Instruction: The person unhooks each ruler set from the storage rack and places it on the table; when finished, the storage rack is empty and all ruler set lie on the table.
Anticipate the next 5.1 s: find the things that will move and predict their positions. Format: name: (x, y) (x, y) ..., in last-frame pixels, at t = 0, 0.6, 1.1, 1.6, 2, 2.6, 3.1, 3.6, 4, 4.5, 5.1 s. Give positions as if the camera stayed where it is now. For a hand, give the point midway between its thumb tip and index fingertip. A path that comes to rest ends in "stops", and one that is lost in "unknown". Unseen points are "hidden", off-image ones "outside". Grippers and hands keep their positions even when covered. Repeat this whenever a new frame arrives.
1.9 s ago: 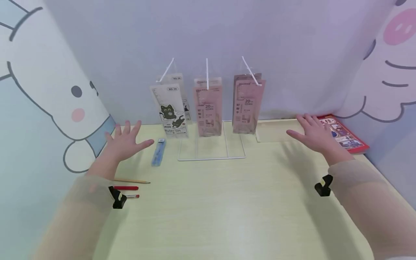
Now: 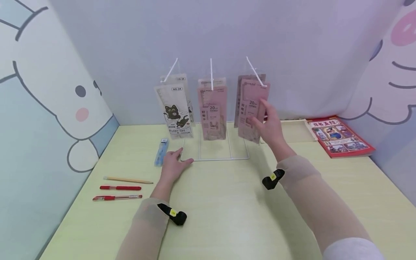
pink ruler set: (253, 110) (260, 120) (272, 127) (297, 146) (324, 161) (348, 178) (367, 200) (367, 198) (368, 202) stops
gray ruler set: (238, 101) (238, 101) (238, 101) (238, 101) (238, 101) (238, 101) (238, 101) (238, 101) (238, 101) (238, 101) (244, 109)
right hand: (257, 106) (263, 109) (276, 116) (305, 129) (328, 145) (351, 165) (371, 189) (373, 189) (355, 160) (273, 118) (255, 100)

